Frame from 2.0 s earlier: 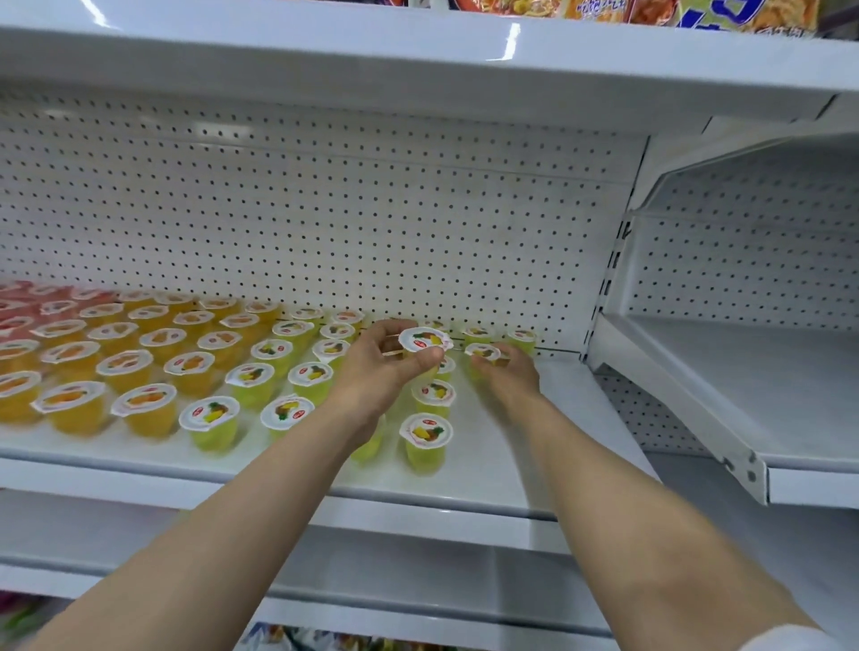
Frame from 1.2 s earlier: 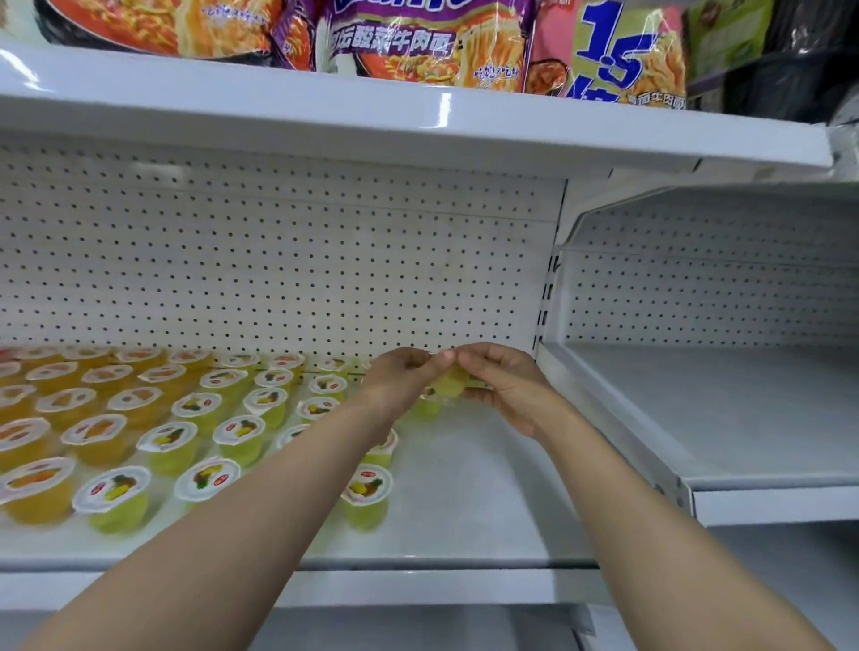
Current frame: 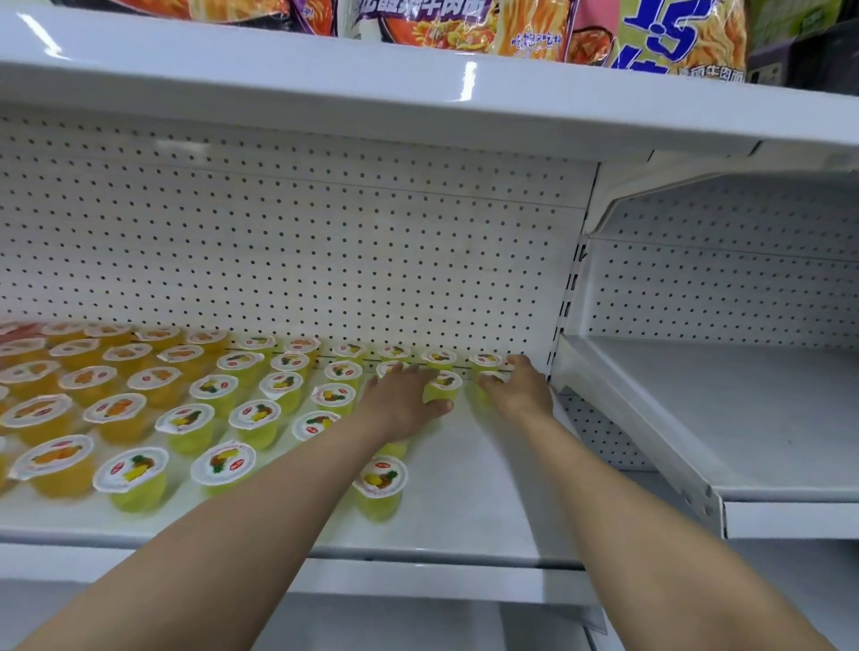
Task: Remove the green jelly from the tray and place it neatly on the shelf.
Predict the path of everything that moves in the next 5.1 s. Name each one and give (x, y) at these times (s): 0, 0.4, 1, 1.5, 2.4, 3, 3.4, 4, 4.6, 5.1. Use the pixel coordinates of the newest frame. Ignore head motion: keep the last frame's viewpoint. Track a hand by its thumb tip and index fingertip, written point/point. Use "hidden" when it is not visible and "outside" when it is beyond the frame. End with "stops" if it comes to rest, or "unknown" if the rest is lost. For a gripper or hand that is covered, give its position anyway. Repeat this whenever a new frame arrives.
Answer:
left hand: (450, 400)/(437, 365) (276, 342)/(257, 290) outside outside outside outside outside outside outside outside
right hand: (479, 375)/(504, 360) (314, 308)/(326, 271) outside outside outside outside outside outside outside outside/(9, 313)

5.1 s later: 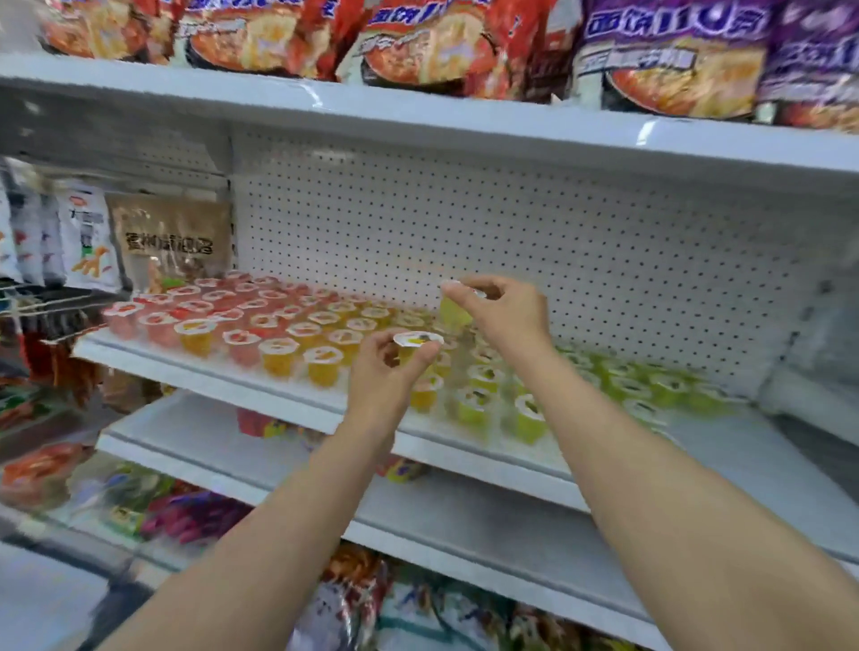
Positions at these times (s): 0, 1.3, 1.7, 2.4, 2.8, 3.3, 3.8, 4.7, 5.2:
green jelly cup: (456, 307) (681, 418) stops
green jelly cup: (417, 350) (749, 379) (788, 389) (822, 407) (802, 423) (791, 423) (831, 435) stops
left hand: (439, 342)/(410, 332) (698, 383)/(667, 356) (728, 384)/(697, 363) (738, 418)/(712, 398) (733, 429)/(705, 407) (735, 430)/(703, 406) (575, 344)/(560, 299) outside outside
right hand: (444, 283)/(459, 284) (679, 409)/(696, 405) (725, 368)/(714, 367) (762, 398)/(770, 392) (735, 420)/(751, 405) (725, 421)/(745, 405) (622, 321)/(632, 299) outside/(11, 319) outside

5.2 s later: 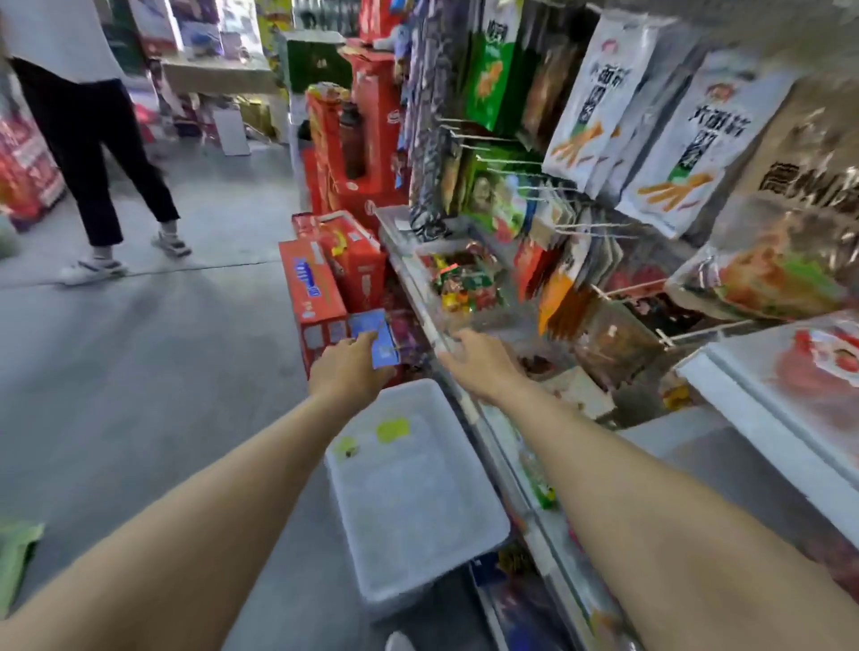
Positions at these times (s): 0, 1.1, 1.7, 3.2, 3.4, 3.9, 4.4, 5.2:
green jelly cup: (400, 427) (404, 440) (426, 452) hidden hidden hidden hidden hidden
green jelly cup: (346, 447) (369, 470) (383, 481) hidden hidden hidden hidden hidden
left hand: (392, 370)/(373, 343) (381, 467)/(369, 455) (399, 480)/(385, 467) unknown
right hand: (439, 354)/(457, 343) (398, 452)/(403, 436) (411, 458)/(416, 443) unknown

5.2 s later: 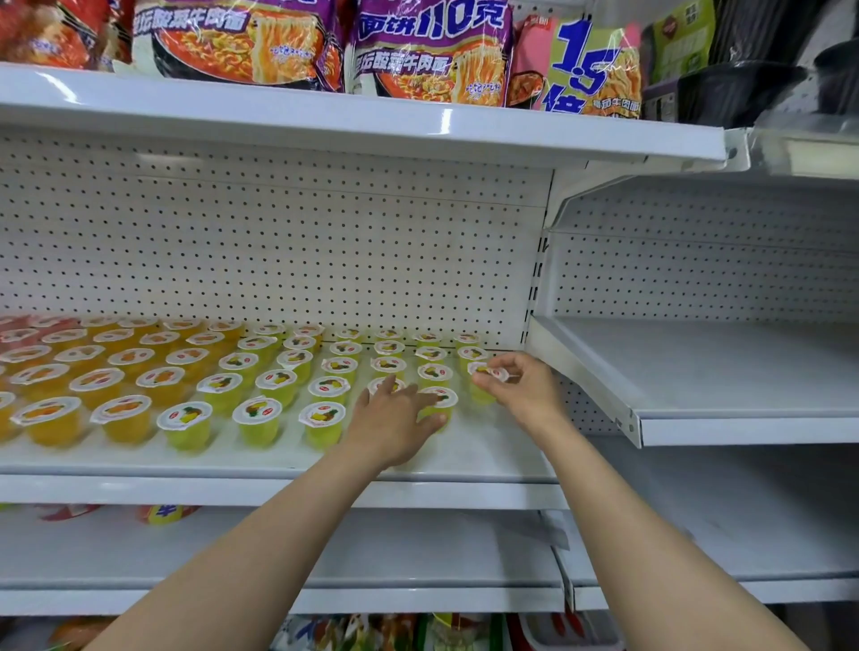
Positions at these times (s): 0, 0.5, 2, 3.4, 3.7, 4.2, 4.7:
green jelly cup: (486, 381) (492, 403) hidden hidden hidden hidden hidden
left hand: (445, 410)/(442, 389) (446, 415)/(439, 395) outside outside outside outside outside
right hand: (472, 375)/(486, 368) (477, 399)/(496, 386) outside outside outside outside outside

